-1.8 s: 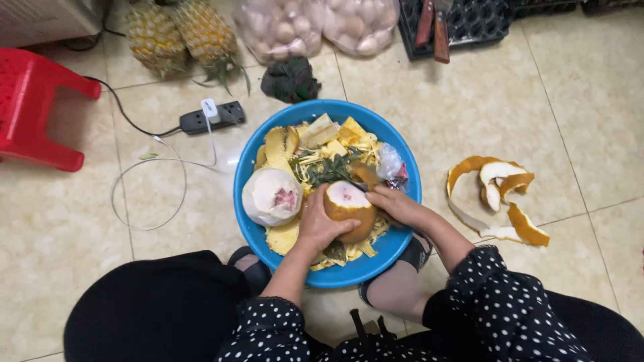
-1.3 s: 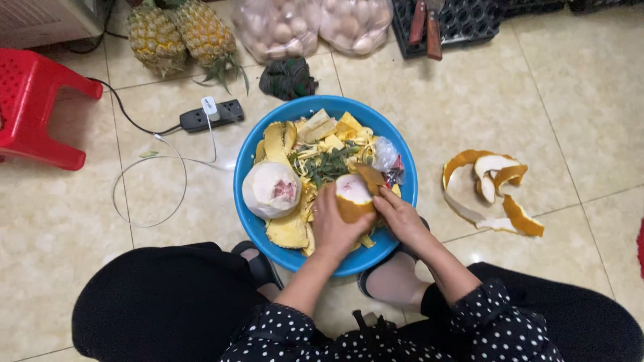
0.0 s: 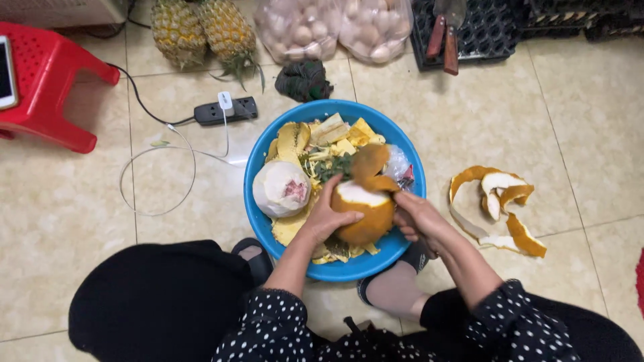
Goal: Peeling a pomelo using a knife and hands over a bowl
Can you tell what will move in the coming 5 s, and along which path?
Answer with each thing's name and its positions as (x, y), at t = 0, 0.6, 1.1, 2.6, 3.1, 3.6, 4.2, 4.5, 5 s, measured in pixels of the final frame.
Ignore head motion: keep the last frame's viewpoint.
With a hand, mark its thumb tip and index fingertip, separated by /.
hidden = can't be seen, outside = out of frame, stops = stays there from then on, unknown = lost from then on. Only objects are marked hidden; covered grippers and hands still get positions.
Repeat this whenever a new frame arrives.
partly peeled pomelo with orange rind: (363, 211) (356, 198) (358, 204) (364, 205) (365, 209) (359, 213) (359, 216) (359, 218) (360, 204)
dark-bladed knife: hidden (401, 215) (400, 202) (400, 201) (401, 212) (403, 223) (397, 208) (367, 192) (381, 211)
left hand: (366, 216)/(342, 174) (375, 214)/(336, 186) (373, 222)/(335, 185) (376, 228)/(352, 181) (372, 233)/(352, 186) (373, 229)/(349, 187) (368, 233)/(346, 191) (370, 234)/(350, 193) (381, 233)/(353, 181)
right hand: (398, 191)/(391, 194) (406, 227)/(413, 199) (407, 214)/(401, 194) (402, 210)/(403, 186) (390, 204)/(380, 189) (407, 239)/(411, 207) (400, 218)/(394, 197) (380, 205)/(368, 190) (386, 234)/(389, 201)

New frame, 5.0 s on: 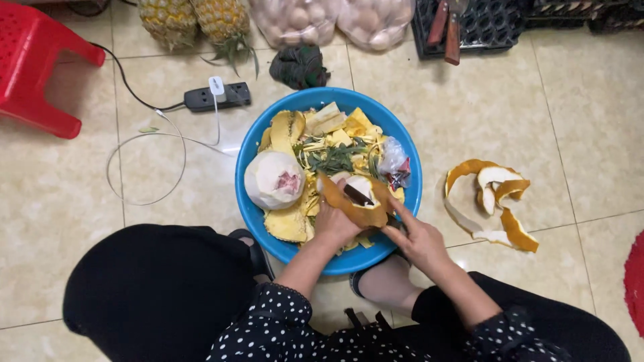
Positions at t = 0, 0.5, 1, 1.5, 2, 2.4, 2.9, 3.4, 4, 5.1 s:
dark-bladed knife: (380, 211) (409, 231) (388, 201) (399, 214) (409, 227) (389, 198) (383, 182) (400, 217) (408, 208) (413, 224)
left hand: (380, 234)/(353, 179) (375, 237)/(351, 186) (377, 236)/(353, 185) (376, 237)/(355, 186) (383, 204)/(358, 176) (383, 203)/(360, 175) (377, 203)/(353, 172) (355, 246)/(332, 214) (364, 233)/(339, 197) (379, 221)/(361, 187)
right hand: (385, 235)/(389, 201) (417, 249)/(421, 213) (395, 217)/(395, 186) (392, 200)/(380, 184) (413, 242)/(419, 207) (404, 214)/(397, 188) (395, 195)/(384, 180) (406, 237)/(410, 204) (413, 219)/(409, 192) (420, 239)/(420, 208)

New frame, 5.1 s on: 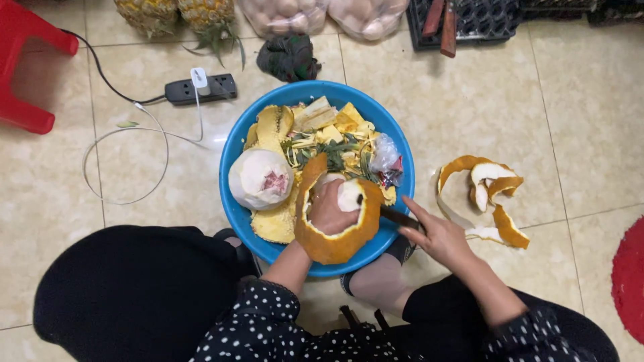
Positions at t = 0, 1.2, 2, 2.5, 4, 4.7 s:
dark-bladed knife: (394, 216) (361, 192) (388, 189) (385, 180) (366, 194) (386, 215)
left hand: (362, 213)/(344, 179) (366, 205)/(332, 168) (367, 207)/(341, 172) (364, 208)/(339, 168) (358, 280)/(363, 285) (364, 210)/(348, 170)
right hand: (401, 231)/(402, 200) (382, 215)/(377, 185) (394, 203)/(393, 174) (392, 194)/(389, 171) (381, 220)/(380, 196) (387, 228)/(397, 198)

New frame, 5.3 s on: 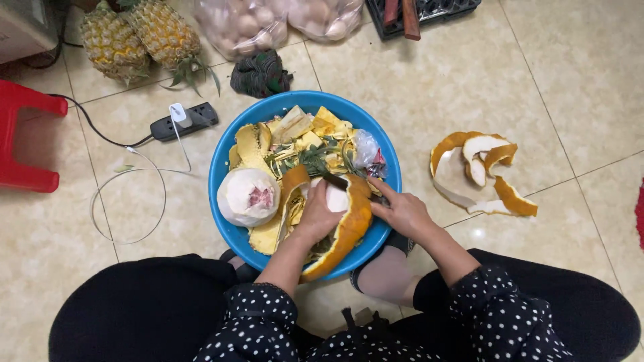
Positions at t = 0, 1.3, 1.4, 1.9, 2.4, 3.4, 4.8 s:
dark-bladed knife: (358, 191) (363, 198) (357, 191) (363, 199) (368, 208) (362, 192) (351, 198)
left hand: (351, 214)/(330, 176) (356, 231)/(335, 184) (356, 233)/(334, 185) (354, 238)/(332, 189) (351, 216)/(324, 178) (354, 225)/(331, 186) (362, 224)/(335, 188)
right hand: (372, 210)/(371, 183) (378, 213)/(372, 190) (374, 211)/(367, 188) (374, 208)/(352, 188) (379, 225)/(372, 191) (376, 203)/(363, 184) (384, 214)/(370, 186)

